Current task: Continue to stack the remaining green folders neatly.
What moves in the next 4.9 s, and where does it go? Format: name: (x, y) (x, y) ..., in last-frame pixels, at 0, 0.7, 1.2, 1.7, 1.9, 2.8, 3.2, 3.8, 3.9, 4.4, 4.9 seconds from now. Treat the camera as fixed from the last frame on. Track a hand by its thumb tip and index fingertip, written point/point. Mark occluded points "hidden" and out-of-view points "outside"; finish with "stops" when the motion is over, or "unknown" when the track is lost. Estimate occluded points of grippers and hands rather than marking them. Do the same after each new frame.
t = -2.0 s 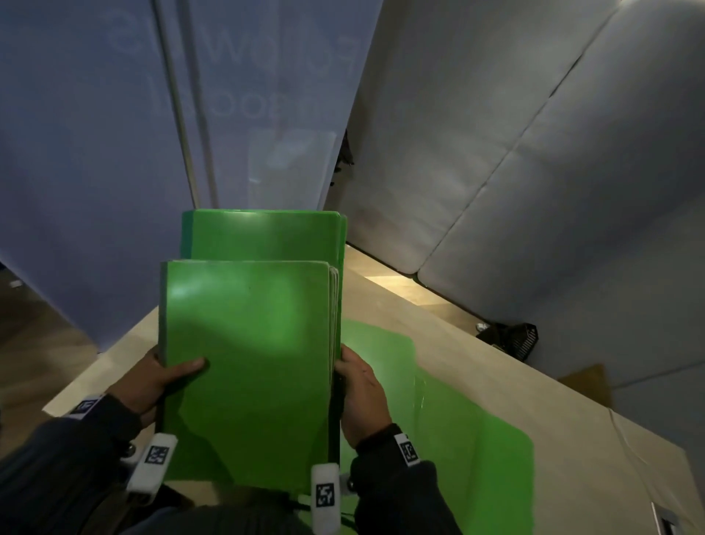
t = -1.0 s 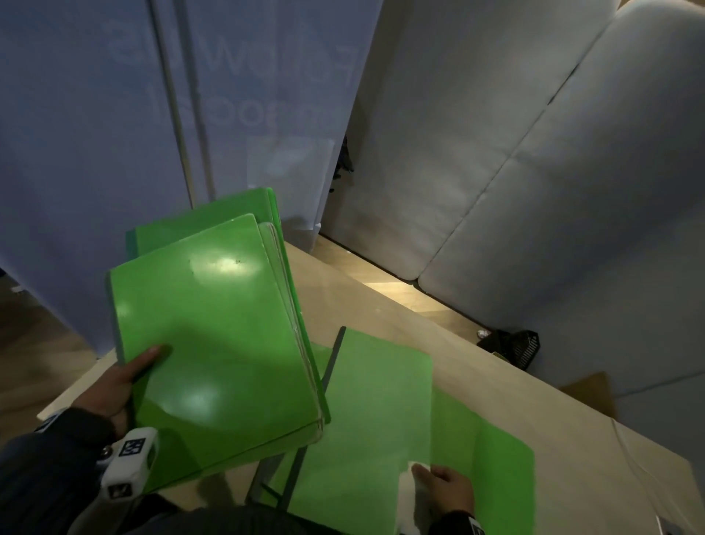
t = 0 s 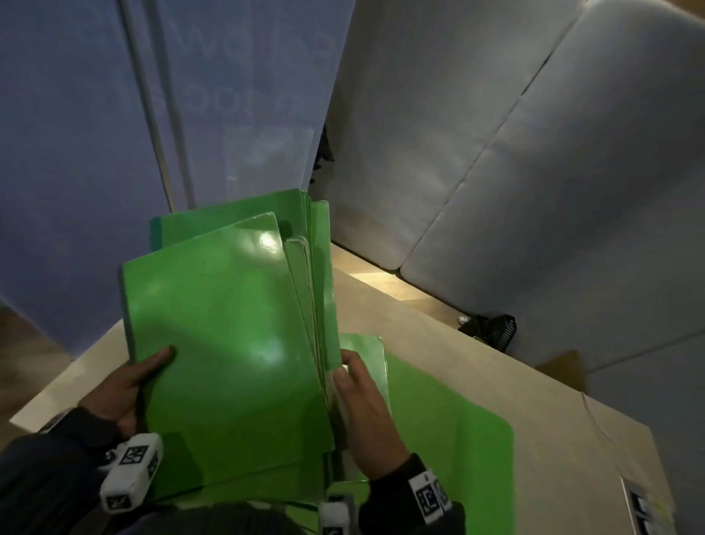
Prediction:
stack of green folders: (229, 347) (345, 349) (363, 350) (359, 372) (361, 373) (332, 322) (156, 341) (161, 385) (170, 385) (197, 386) (243, 380)
pair of glossy green folders: (366, 359) (366, 359) (366, 359) (366, 359) (366, 359) (366, 359) (334, 428) (375, 423) (387, 424) (420, 359) (265, 367)
left hand: (171, 356)/(197, 360) (286, 386)/(291, 347) (305, 392)/(307, 347) (301, 398)/(309, 356) (304, 397)/(310, 368) (285, 364)/(282, 334) (111, 365)/(99, 363) (129, 390)/(118, 394) (134, 388)/(125, 392) (160, 370)/(156, 381) (217, 344)/(217, 351)
right hand: (332, 369)/(325, 352) (367, 423)/(377, 386) (380, 432)/(403, 393) (382, 429)/(387, 407) (381, 415)/(391, 411) (377, 406)/(380, 386) (331, 444)/(395, 424) (400, 458)/(408, 459) (419, 462)/(424, 452) (448, 413)/(449, 400) (302, 410)/(336, 367)

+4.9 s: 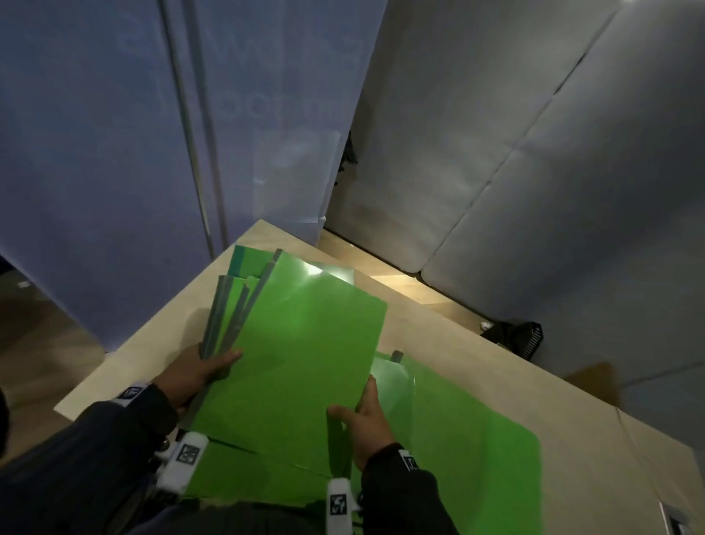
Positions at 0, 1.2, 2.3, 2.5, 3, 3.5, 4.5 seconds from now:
stack of green folders: (270, 381) (214, 389) (214, 381) (197, 378) (183, 387) (190, 388) (233, 406)
pair of glossy green folders: (295, 370) (217, 372) hidden hidden hidden hidden hidden
green folder with dark smudge: (391, 397) (423, 381) (230, 379) (211, 378) (196, 388) (204, 390) (244, 411)
bunch of gray-spined green folders: (446, 441) (446, 441) (407, 446) (386, 430) (346, 423) (372, 433) (395, 418)
left hand: (246, 344)/(244, 350) (180, 370)/(167, 372) (176, 373)/(180, 373) (152, 376)/(143, 383) (136, 391)/(122, 397) (159, 382)/(148, 389) (205, 391)/(194, 384)
right hand: (327, 413)/(360, 371) (444, 431)/(446, 425) (408, 483)/(475, 497) (387, 476)/(443, 468) (352, 473)/(397, 443) (378, 457)/(441, 469) (422, 437)/(439, 443)

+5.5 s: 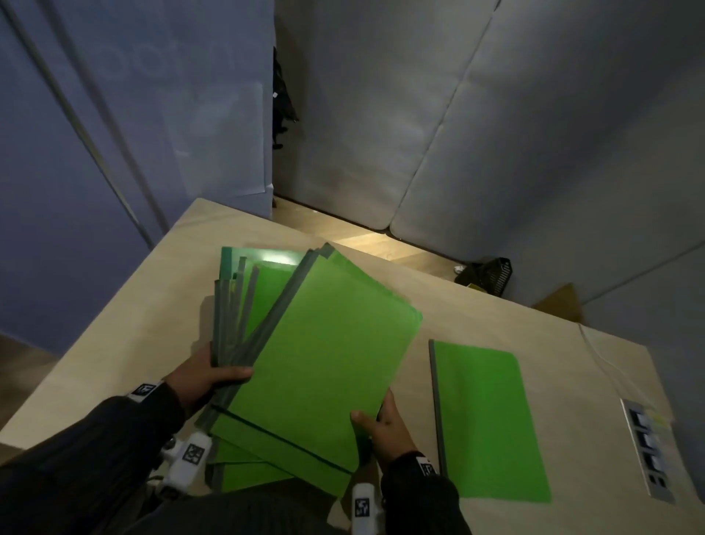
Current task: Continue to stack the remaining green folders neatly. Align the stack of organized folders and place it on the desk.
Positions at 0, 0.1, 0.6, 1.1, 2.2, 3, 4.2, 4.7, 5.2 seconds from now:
stack of green folders: (259, 353) (260, 346) (311, 360) (301, 365) (319, 359) (338, 321) (322, 335) stops
bunch of gray-spined green folders: (325, 364) (329, 358) (321, 366) (308, 373) hidden hidden hidden hidden hidden
bright green folder: (487, 419) (487, 419) (487, 419) (504, 425) (358, 388) hidden hidden hidden hidden
left hand: (253, 376)/(250, 344) (258, 368)/(255, 331) (282, 355)/(263, 320) (274, 359)/(251, 326) (269, 356)/(259, 322) (270, 356)/(275, 294) (265, 311)/(272, 279) (266, 297)/(269, 285) (260, 311)/(269, 290)
right hand: (354, 417)/(367, 382) (355, 416)/(371, 376) (454, 410)/(500, 413) (481, 469)/(538, 464) (384, 430)/(396, 402) (358, 386)/(366, 373) (383, 338)/(381, 320) (388, 332)/(376, 322) (390, 340)/(376, 328)

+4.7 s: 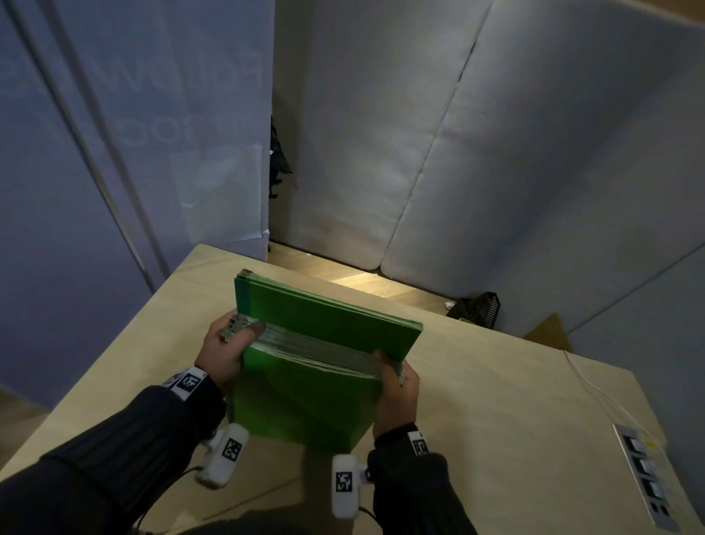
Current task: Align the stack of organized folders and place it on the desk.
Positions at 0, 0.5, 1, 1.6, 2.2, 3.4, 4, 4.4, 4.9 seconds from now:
stack of green folders: (319, 359) (320, 362) (318, 363) (318, 365) (318, 361) (269, 385) (202, 400) (199, 390) (201, 388)
left hand: (268, 325)/(269, 318) (264, 337)/(270, 321) (267, 400)/(267, 350) (273, 414)/(266, 386) (263, 399)/(258, 344) (224, 408)/(218, 382) (167, 388)/(135, 387) (162, 383)/(144, 362) (168, 389)/(155, 356)
right hand: (379, 355)/(367, 349) (380, 363)/(368, 355) (374, 380)/(376, 362) (354, 426)/(357, 392) (345, 411)/(393, 370) (308, 423)/(319, 413) (228, 428)/(249, 432) (225, 417)/(246, 419) (234, 413)/(246, 406)

